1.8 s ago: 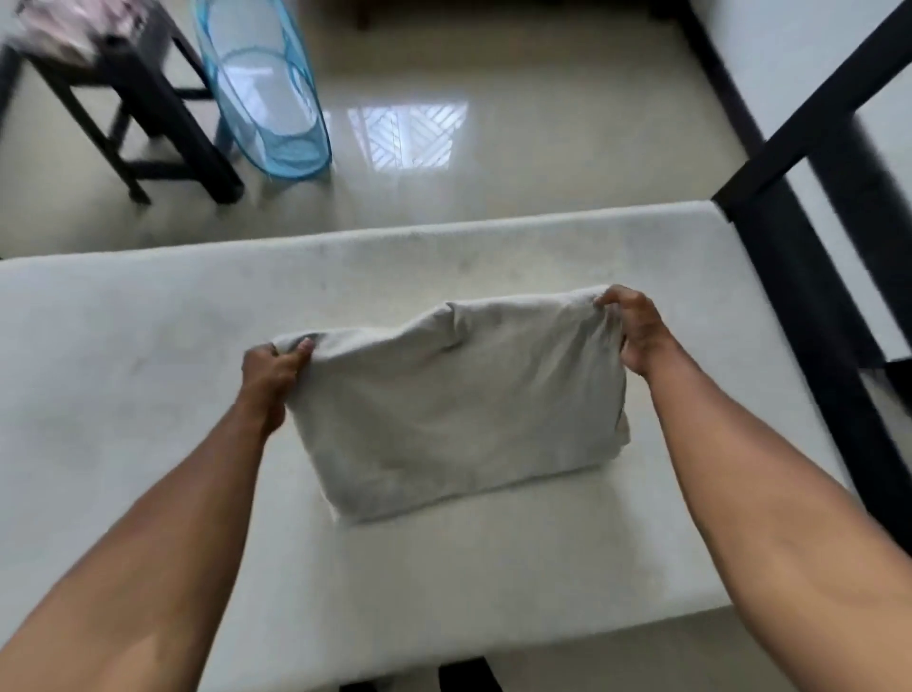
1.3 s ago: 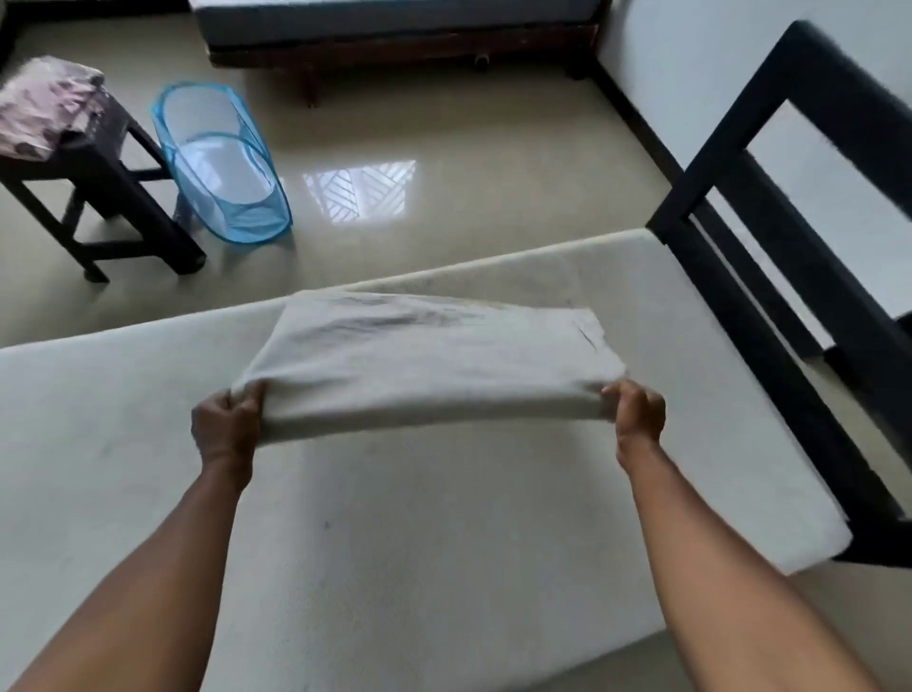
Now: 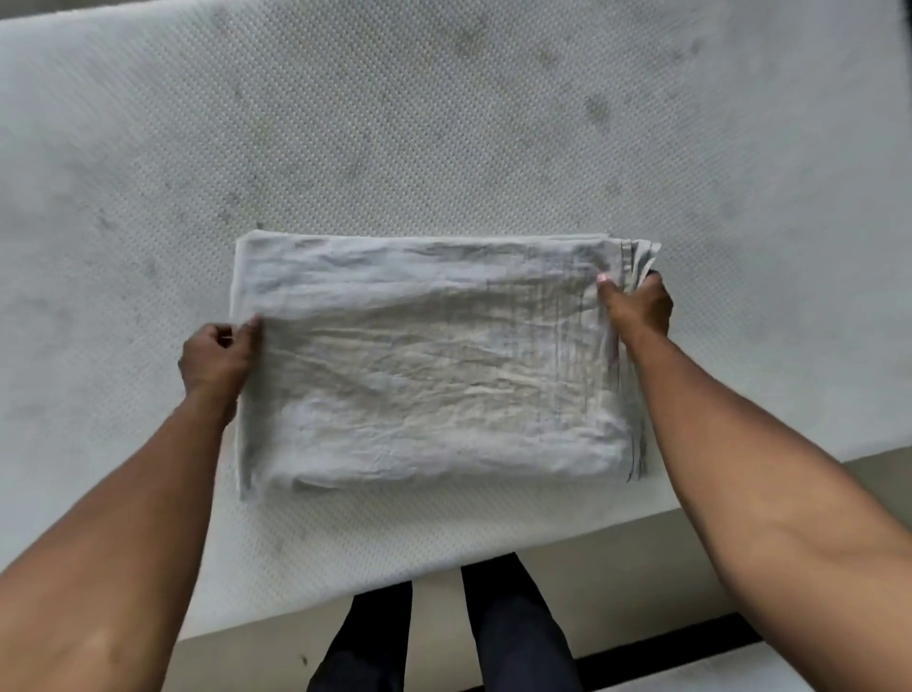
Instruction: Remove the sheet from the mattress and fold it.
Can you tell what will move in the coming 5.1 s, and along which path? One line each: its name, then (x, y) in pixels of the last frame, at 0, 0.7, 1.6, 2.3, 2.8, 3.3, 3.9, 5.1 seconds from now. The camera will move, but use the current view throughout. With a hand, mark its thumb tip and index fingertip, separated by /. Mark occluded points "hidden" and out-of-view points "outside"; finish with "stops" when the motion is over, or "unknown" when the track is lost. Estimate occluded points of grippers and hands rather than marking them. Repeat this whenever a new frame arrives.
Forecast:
light grey sheet: (439, 362) (437, 363) (413, 373) (480, 154) (467, 410) (468, 400) (469, 403) (511, 164)
left hand: (257, 316)/(245, 333) (249, 481)/(251, 516) (312, 408)/(319, 395) (293, 223)/(299, 216) (354, 410)/(353, 428) (366, 437)/(358, 459) (435, 436)/(421, 381) (335, 204)/(330, 167)
right hand: (602, 275)/(631, 284) (599, 397)/(631, 363) (457, 306)/(465, 304) (619, 271)/(612, 249) (563, 390)/(567, 399) (558, 432)/(579, 428) (484, 430)/(498, 374) (642, 235)/(665, 176)

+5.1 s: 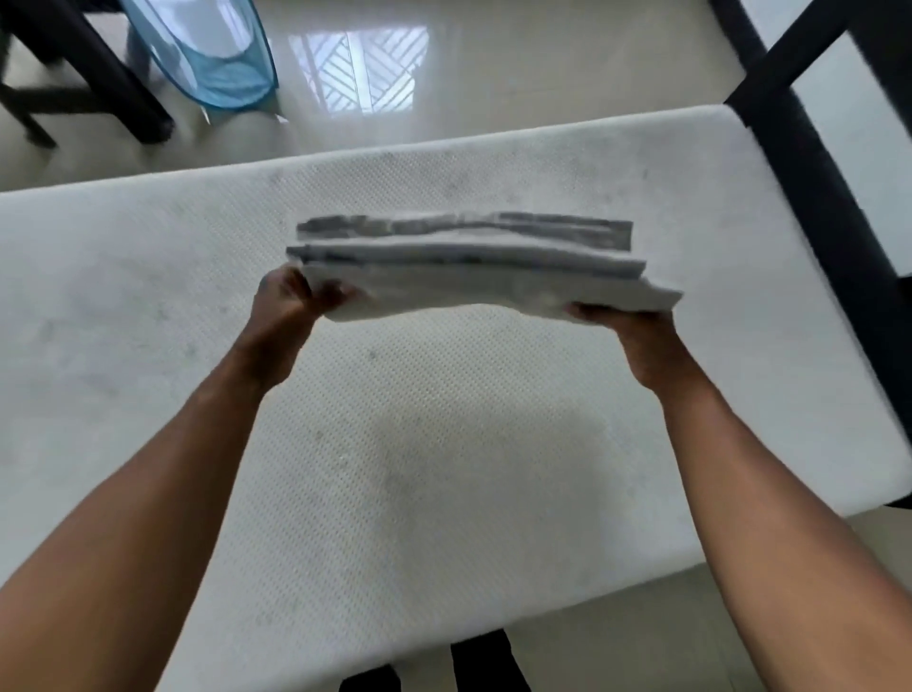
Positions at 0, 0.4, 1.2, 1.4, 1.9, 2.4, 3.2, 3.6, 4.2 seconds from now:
light grey sheet: (477, 265) (461, 472) (462, 418) (460, 417) (460, 415) (460, 415) (448, 428) (368, 517) hidden
left hand: (355, 290)/(353, 267) (355, 515)/(369, 503) (355, 388)/(346, 415) (356, 382)/(342, 403) (446, 408)/(431, 374) (390, 395)/(381, 359) (463, 434)/(451, 437) (356, 492)/(334, 485) unknown
right hand: (576, 312)/(585, 272) (543, 519)/(542, 488) (565, 394)/(565, 420) (559, 395)/(577, 412) (460, 409)/(468, 376) (533, 397)/(544, 367) (528, 404)/(539, 396) (464, 472)/(484, 502) unknown

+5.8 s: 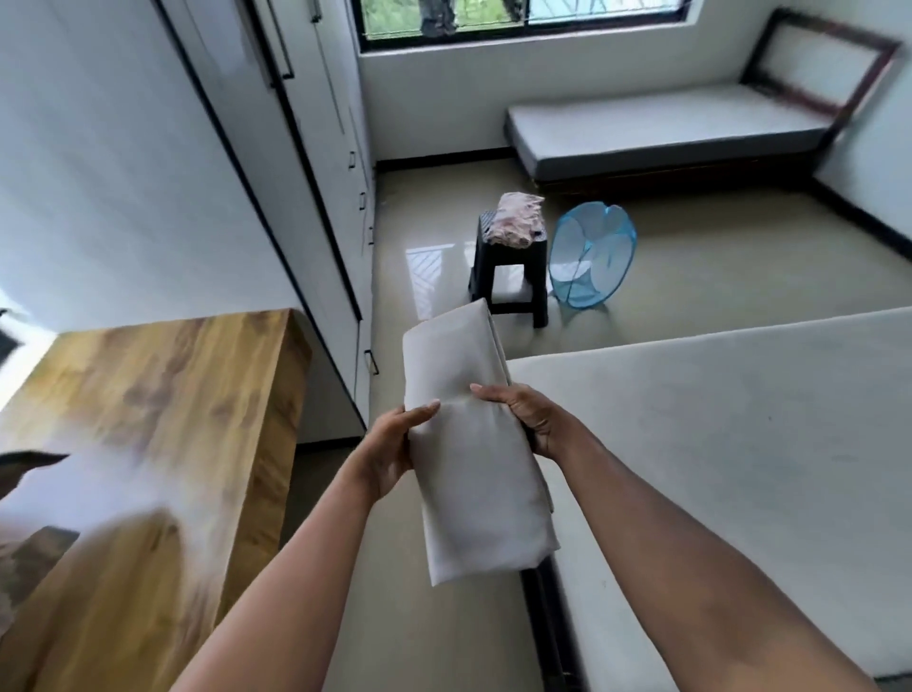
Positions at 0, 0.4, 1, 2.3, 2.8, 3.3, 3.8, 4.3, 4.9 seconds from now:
light grey sheet: (473, 442) (473, 317) (471, 182) (584, 82) (612, 132) (609, 205) (587, 247) (576, 277) (576, 276)
left hand: (444, 410)/(447, 411) (446, 302)/(449, 276) (443, 164)/(457, 183) (574, 84)/(578, 91) (610, 135)/(607, 143) (601, 212)/(603, 219) (587, 253)/(578, 261) (572, 282)/(565, 286) (598, 218)/(590, 220)
right hand: (468, 396)/(462, 403) (478, 301)/(473, 290) (492, 166)/(484, 152) (589, 70)/(593, 81) (615, 134)/(620, 145) (614, 201)/(623, 211) (599, 249)/(602, 254) (586, 284)/(591, 287) (608, 220)/(604, 223)

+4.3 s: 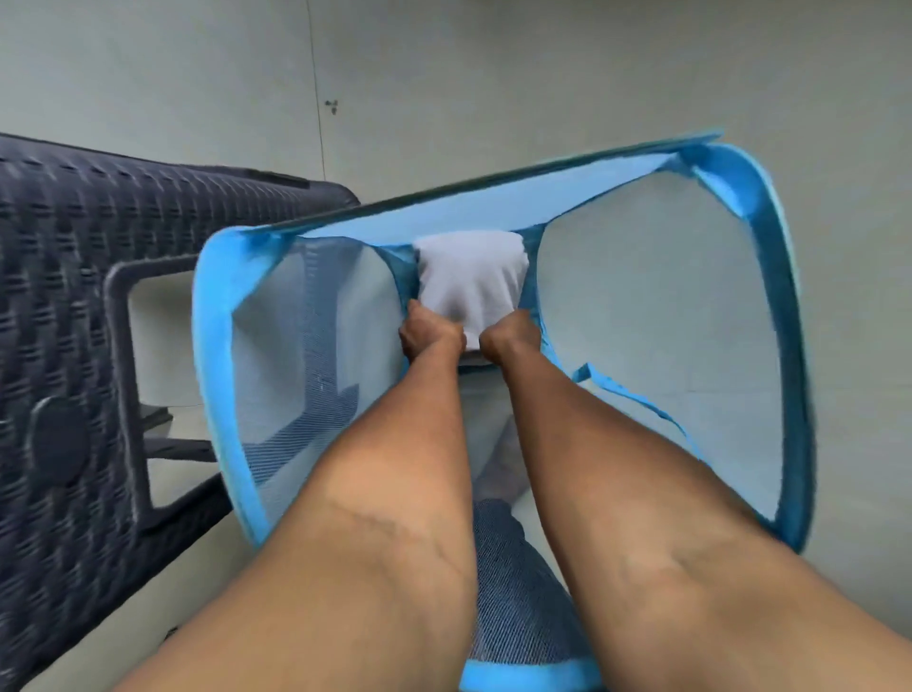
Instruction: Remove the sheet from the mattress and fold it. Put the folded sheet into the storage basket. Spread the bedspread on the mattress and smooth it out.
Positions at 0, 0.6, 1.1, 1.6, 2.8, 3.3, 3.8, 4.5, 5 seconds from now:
left hand: (444, 326)/(424, 312) (512, 583)/(478, 423) unknown
right hand: (490, 339)/(516, 324) (611, 572)/(598, 421) unknown

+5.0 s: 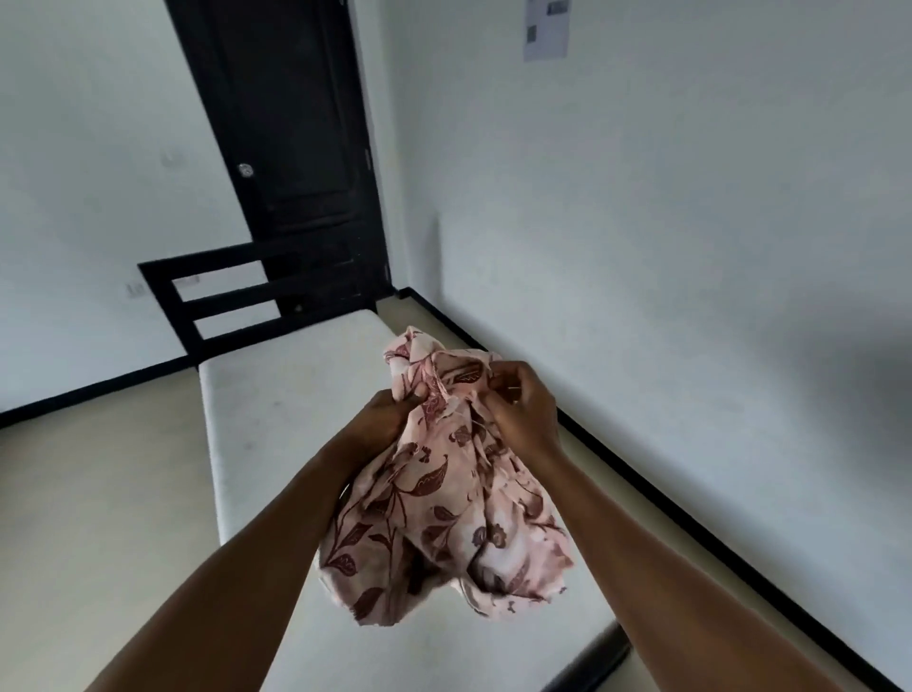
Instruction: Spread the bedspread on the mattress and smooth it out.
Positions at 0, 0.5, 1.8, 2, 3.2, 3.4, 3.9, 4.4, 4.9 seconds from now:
pink floral bedspread: (445, 485) (387, 448) (467, 402) (464, 396) (486, 454) (493, 466) (575, 481) (563, 469) (541, 477)
left hand: (423, 387)/(433, 398) (376, 343)/(381, 365) (397, 286)/(388, 277) (362, 299)/(369, 304) (346, 346)/(355, 354) (373, 358)/(374, 366) (499, 347)/(491, 377) (423, 408)/(419, 398) (420, 335)/(417, 315)
right hand: (482, 389)/(491, 376) (471, 332)/(452, 318) (386, 209)/(386, 224) (410, 171)/(409, 191) (440, 258)/(440, 273) (442, 272)/(443, 283) (479, 311)/(473, 324) (489, 269)/(484, 276) (467, 409)/(465, 407)

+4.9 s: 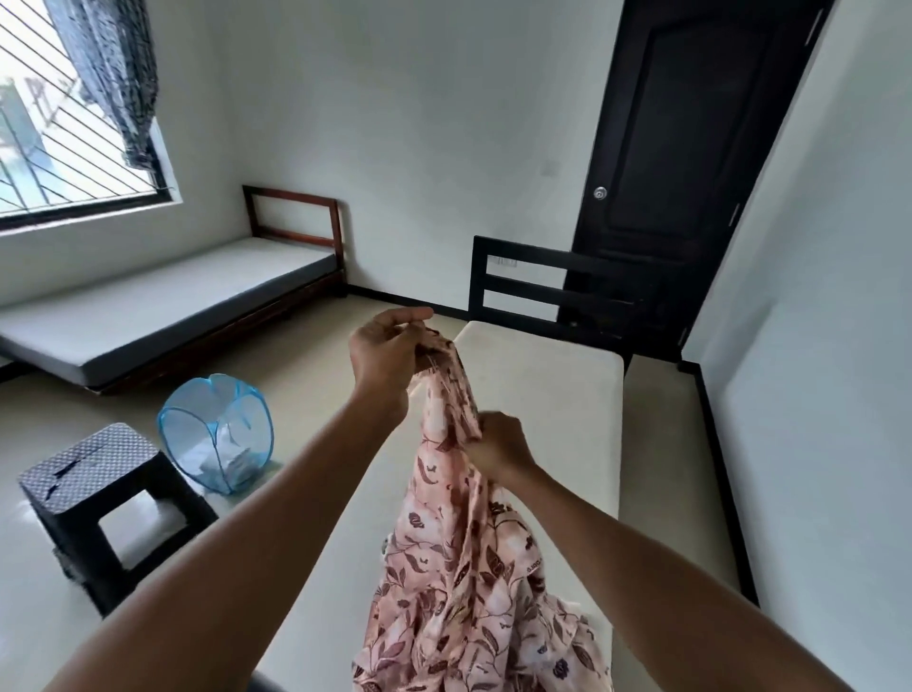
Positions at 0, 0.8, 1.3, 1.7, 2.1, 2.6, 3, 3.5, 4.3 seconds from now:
pink floral bedspread: (459, 556) (461, 492) (423, 449) (478, 448) (495, 452) (530, 449) (511, 494) (411, 459) (377, 435)
left hand: (419, 339)/(426, 321) (354, 313)/(344, 324) (412, 240)/(381, 277) (430, 285)/(413, 303) (468, 335)/(457, 306) (469, 376)/(480, 389) (424, 460)/(421, 470) (392, 266)/(390, 289) (293, 283)/(292, 300)
right hand: (449, 438)/(465, 442) (425, 331)/(464, 341) (425, 295)/(439, 319) (460, 287)/(491, 313) (459, 251)/(449, 246) (605, 209)/(591, 225) (636, 300)/(635, 321) (420, 344)/(438, 357) (515, 284)/(515, 295)

